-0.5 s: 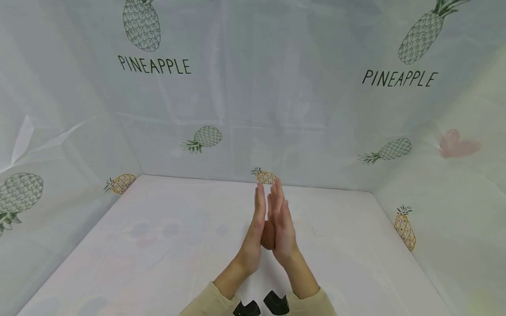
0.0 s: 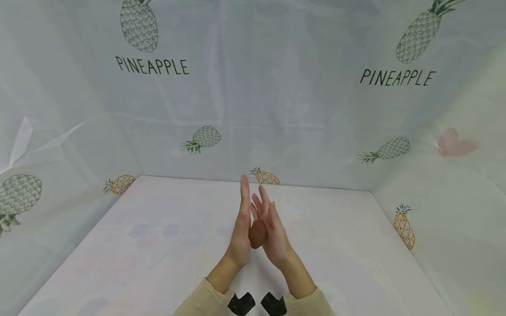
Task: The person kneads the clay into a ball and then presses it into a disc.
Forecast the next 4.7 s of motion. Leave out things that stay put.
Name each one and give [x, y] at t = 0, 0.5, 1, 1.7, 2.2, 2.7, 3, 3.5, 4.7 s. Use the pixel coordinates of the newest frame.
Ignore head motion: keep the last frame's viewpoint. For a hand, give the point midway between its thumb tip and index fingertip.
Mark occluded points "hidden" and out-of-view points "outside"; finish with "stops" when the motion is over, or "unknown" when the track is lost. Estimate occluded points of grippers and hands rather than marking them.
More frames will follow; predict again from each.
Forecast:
brown clay ball: [257, 234] [247, 233] [238, 232] [255, 235] [250, 234] [247, 233] [258, 232] [271, 236] [254, 234]
left hand: [243, 194] [224, 186] [211, 181] [241, 192] [230, 187] [229, 186] [246, 194] [263, 203] [241, 192]
right hand: [268, 194] [260, 198] [250, 201] [263, 195] [259, 199] [258, 198] [272, 193] [290, 187] [271, 193]

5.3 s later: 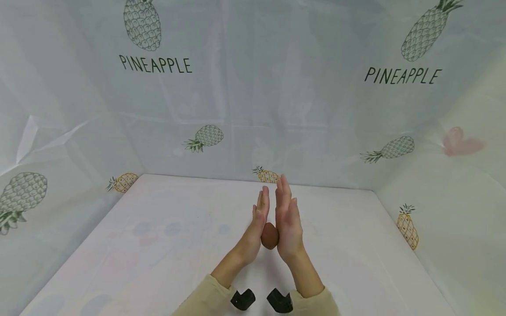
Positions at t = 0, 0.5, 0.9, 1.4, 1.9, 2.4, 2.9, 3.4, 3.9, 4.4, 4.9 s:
brown clay ball: [270, 236] [266, 236] [257, 236] [246, 236] [245, 236] [264, 238] [268, 239] [256, 238] [261, 238] [270, 240] [261, 239]
left hand: [265, 200] [261, 199] [239, 190] [224, 182] [232, 184] [256, 195] [259, 197] [241, 189] [253, 194] [263, 199] [248, 193]
right hand: [292, 187] [283, 190] [269, 195] [258, 199] [258, 200] [279, 192] [285, 191] [271, 195] [278, 192] [290, 188] [272, 194]

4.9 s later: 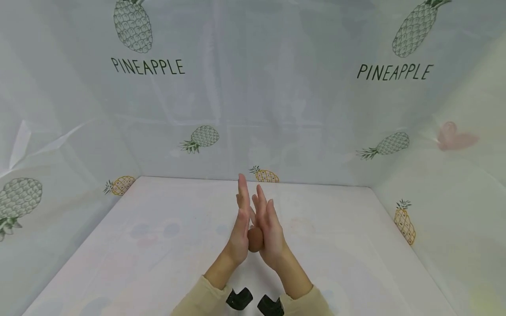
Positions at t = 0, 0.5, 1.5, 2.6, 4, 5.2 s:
brown clay ball: [255, 239] [250, 234] [263, 236] [249, 232] [245, 234] [264, 233]
left hand: [242, 193] [227, 187] [250, 197] [225, 188] [219, 184] [251, 196]
right hand: [267, 194] [265, 192] [282, 188] [265, 192] [259, 196] [282, 188]

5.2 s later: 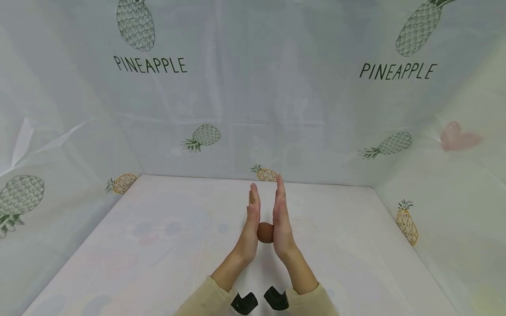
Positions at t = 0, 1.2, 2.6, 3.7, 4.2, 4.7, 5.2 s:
brown clay ball: [266, 233] [254, 229] [253, 232] [265, 232] [260, 233] [252, 231] [257, 231]
left hand: [253, 196] [232, 189] [233, 188] [252, 197] [242, 193] [228, 186] [237, 190]
right hand: [284, 187] [272, 191] [269, 191] [281, 187] [274, 190] [268, 191] [274, 189]

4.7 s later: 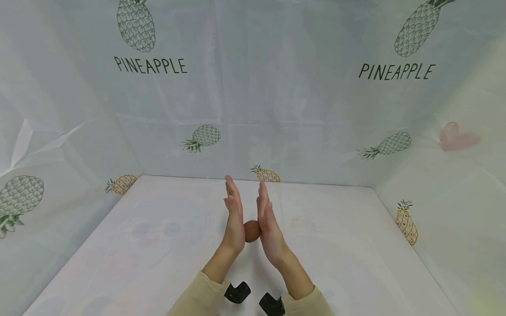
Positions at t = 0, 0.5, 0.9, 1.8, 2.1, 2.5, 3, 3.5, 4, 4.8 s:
brown clay ball: [251, 231] [257, 230] [264, 233] [251, 233] [247, 232] [253, 233] [261, 234] [257, 234] [249, 233] [262, 234]
left hand: [228, 186] [237, 190] [248, 196] [231, 186] [226, 184] [235, 189] [244, 193] [239, 190] [228, 186] [246, 195]
right hand: [268, 191] [274, 189] [279, 188] [265, 193] [262, 194] [268, 192] [276, 188] [273, 191] [268, 194] [284, 187]

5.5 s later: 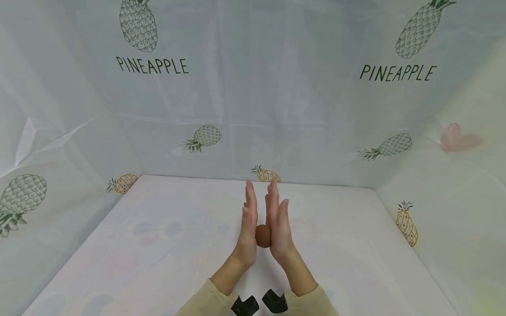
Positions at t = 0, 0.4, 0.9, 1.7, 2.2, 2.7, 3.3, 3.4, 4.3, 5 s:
brown clay ball: [263, 236] [254, 236] [254, 234] [264, 236] [253, 235] [248, 233] [260, 236] [261, 236] [249, 234] [260, 234]
left hand: [246, 195] [234, 188] [234, 190] [250, 196] [233, 188] [224, 185] [245, 194] [246, 194] [229, 186] [246, 194]
right hand: [281, 189] [269, 192] [272, 192] [280, 188] [266, 193] [262, 194] [276, 189] [276, 189] [264, 193] [277, 189]

